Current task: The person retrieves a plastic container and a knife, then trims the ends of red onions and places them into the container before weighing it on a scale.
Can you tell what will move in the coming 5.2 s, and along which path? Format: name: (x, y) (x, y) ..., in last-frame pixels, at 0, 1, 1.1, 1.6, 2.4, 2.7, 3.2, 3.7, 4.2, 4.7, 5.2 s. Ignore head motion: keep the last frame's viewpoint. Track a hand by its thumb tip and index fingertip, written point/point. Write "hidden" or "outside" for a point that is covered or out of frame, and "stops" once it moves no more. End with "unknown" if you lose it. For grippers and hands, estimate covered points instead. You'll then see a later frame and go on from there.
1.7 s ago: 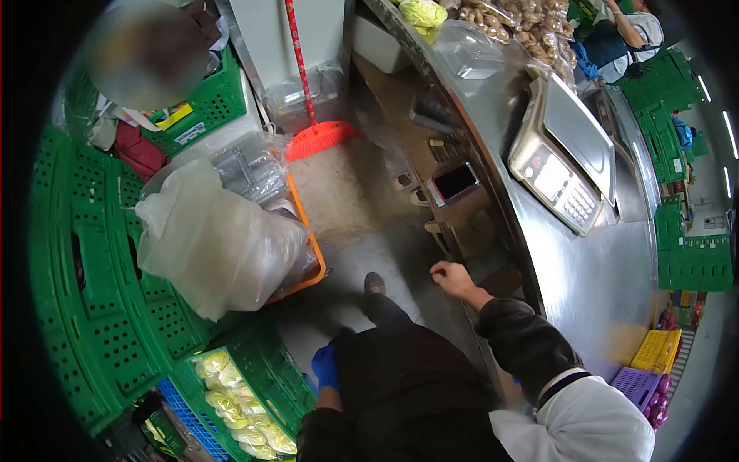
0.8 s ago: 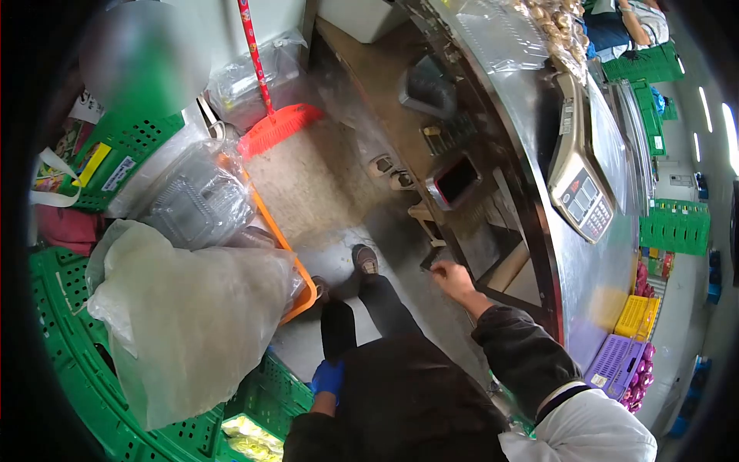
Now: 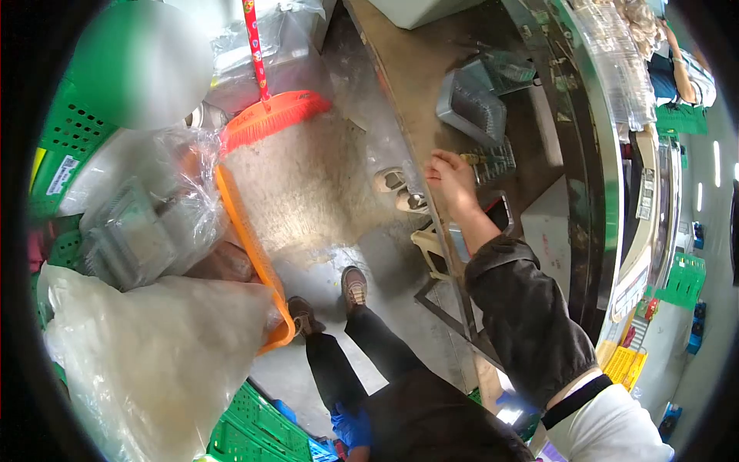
stack of clear plastic trays: hidden hidden hidden hidden (228, 314) (238, 309) (272, 339) (362, 408) (399, 434) (436, 458) outside
large translucent plastic bag: (150, 358) (150, 358) (150, 358) (138, 361) (129, 391) (129, 386) (124, 382) (149, 372) (150, 347) (197, 410) outside
clear plastic wrapper: hidden hidden hidden hidden (228, 314) (228, 311) (272, 346) (359, 413) (394, 438) (430, 461) outside
left hand: (361, 411)/(336, 404) (312, 373)/(294, 359) (292, 358)/(276, 340) (265, 303)/(250, 277) (258, 391)/(252, 379) (254, 399)/(250, 389) (254, 392)/(255, 380) (277, 402)/(272, 379) (225, 337)/(215, 311) (256, 373)/(252, 356) (366, 446)/(358, 430)
right hand: (433, 157)/(430, 152) (276, 279)/(273, 271) (276, 293)/(272, 283) (257, 295)/(245, 301) (251, 336)/(252, 325) (212, 345)/(198, 331) (285, 407)/(273, 406) (367, 445)/(361, 438) (399, 460)/(398, 453) outside outside

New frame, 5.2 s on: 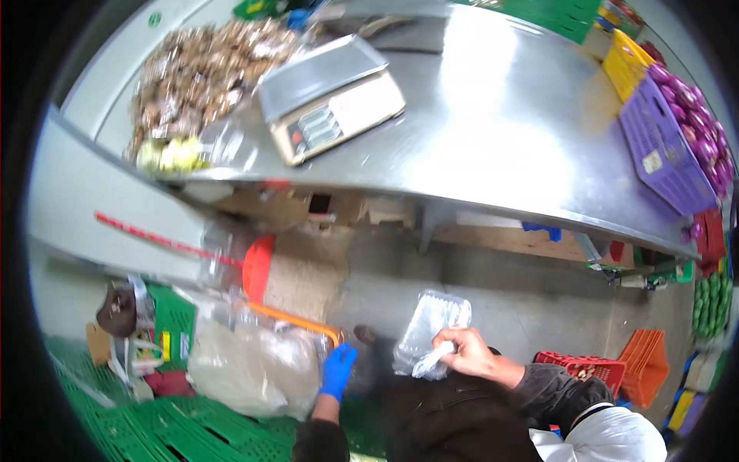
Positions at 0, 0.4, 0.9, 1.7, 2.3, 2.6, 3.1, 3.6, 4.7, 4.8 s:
stack of clear plastic trays: (433, 331) (514, 336) (573, 290) (589, 151) (601, 173) (603, 172) (614, 170) (620, 166) (619, 161) (622, 158)
clear plastic wrapper: (431, 340) (507, 345) (573, 290) (589, 151) (601, 173) (603, 172) (614, 170) (620, 166) (619, 161) (622, 158)
left hand: (353, 352)/(349, 346) (491, 324)/(499, 319) (534, 236)/(539, 235) (620, 171)/(606, 147) (593, 162)/(579, 149) (600, 158)/(590, 134) (617, 185)/(613, 176) (632, 189)/(625, 186) (629, 189)/(625, 181) (635, 186)/(632, 178)
right hand: (441, 354)/(435, 348) (525, 371)/(516, 364) (623, 343)/(607, 334) (605, 167)/(595, 165) (606, 182)/(601, 158) (602, 183)/(598, 177) (618, 171)/(614, 170) (616, 166)/(606, 171) (628, 205)/(621, 195) (630, 204)/(623, 194)

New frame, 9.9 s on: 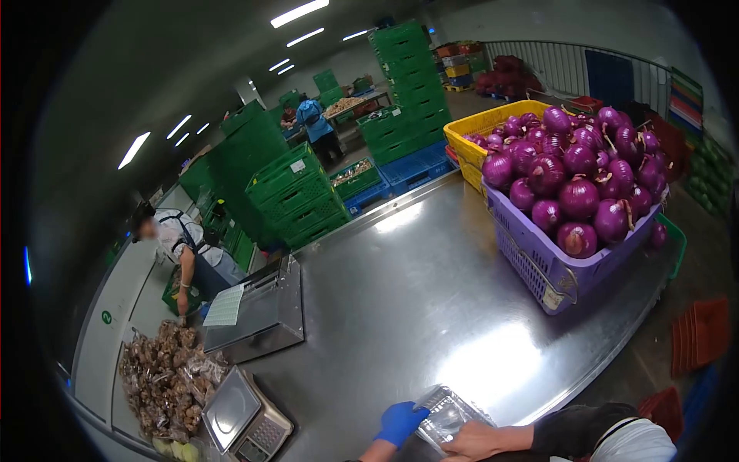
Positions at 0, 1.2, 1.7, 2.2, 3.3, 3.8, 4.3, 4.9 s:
stack of clear plastic trays: (451, 422) (447, 370) (462, 346) stops
clear plastic wrapper: (451, 422) (471, 424) (508, 447) (560, 416) (651, 388) (645, 305) hidden hidden
left hand: (426, 411)/(418, 411) (443, 396)/(458, 409) (499, 442)/(503, 433) (558, 407)/(558, 392) (645, 338)/(647, 315) (644, 330)/(644, 304) (650, 377)/(653, 348) unknown
right hand: outside/(454, 450) (469, 444)/(467, 431) (509, 436)/(499, 430) (567, 407)/(551, 406) (653, 388)/(653, 384) (642, 317)/(646, 311) (601, 427)/(597, 424) outside

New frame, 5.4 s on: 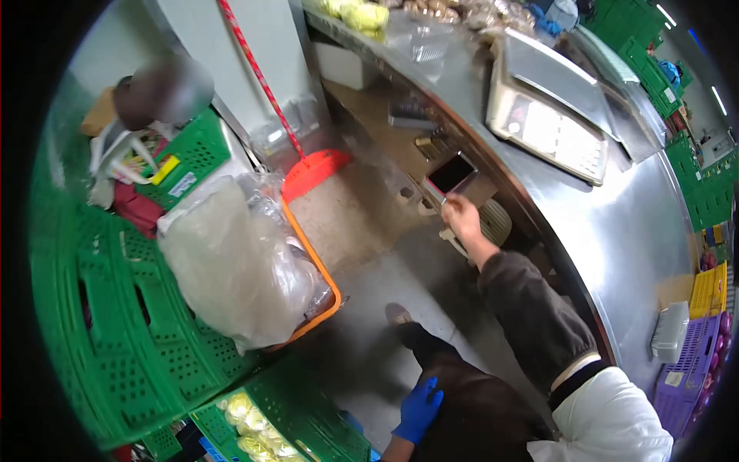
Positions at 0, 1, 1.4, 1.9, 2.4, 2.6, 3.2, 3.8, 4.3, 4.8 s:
curved knife with yellow handle: (425, 141) (476, 209) (509, 261) (641, 284) (672, 317) (673, 320) (641, 201) (657, 264) (667, 327) (691, 327)
digital weighing scale: (548, 106) (548, 106) (548, 106) (560, 118) (627, 152) (627, 152) (596, 140) (634, 200) (638, 246) (613, 235)
left hand: (441, 393)/(435, 379) (373, 275)/(375, 270) (478, 113)/(468, 88) (512, 125)/(499, 97) (554, 174)/(539, 146) (547, 130)/(522, 107) (496, 82)/(493, 84) (566, 130)/(553, 131) (634, 188)/(612, 188) (609, 165)/(592, 156)
right hand: (444, 206)/(445, 198) (424, 161)/(430, 168) (493, 296)/(491, 293) (617, 295)/(614, 295) (650, 316)/(643, 325) (652, 322)/(646, 330) (623, 206)/(615, 200) (643, 263)/(638, 258) (652, 331)/(648, 325) (678, 337)/(686, 328)

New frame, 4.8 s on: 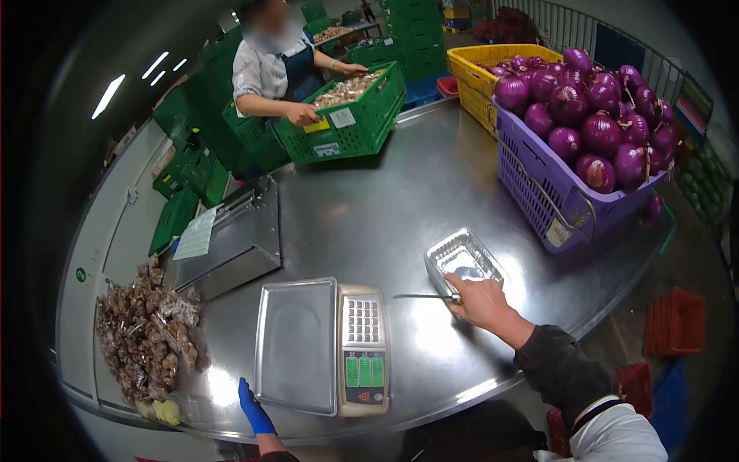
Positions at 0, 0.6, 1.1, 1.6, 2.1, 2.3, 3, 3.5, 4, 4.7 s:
stack of clear plastic trays: (464, 268) (506, 290) (514, 302) (510, 307) (512, 305) (512, 308) (458, 325) (464, 319) (481, 305) (482, 296)
curved knife with yellow handle: (436, 297) (476, 309) (509, 312) (509, 308) (528, 292) (549, 273) (489, 307) (507, 310) (544, 336) (544, 320)
digital weighing scale: (322, 348) (335, 334) (393, 265) (397, 237) (426, 186) stops
left hand: (243, 387)/(244, 380) (257, 362)/(268, 358) (316, 301)/(317, 290) (379, 274)/(376, 270) (427, 240)/(417, 234) (463, 292)/(445, 281) (455, 338)/(431, 317) (457, 342)/(432, 322) (472, 338)/(446, 312) (498, 338)/(502, 322)
right hand: (452, 305)/(452, 276) (482, 318)/(483, 282) (498, 321)/(508, 297) (519, 319)/(516, 302) (533, 307)/(528, 293) (549, 292)/(550, 271) (490, 330)/(495, 304) (496, 338)/(500, 327) (526, 354)/(525, 346) (540, 339)/(536, 334)

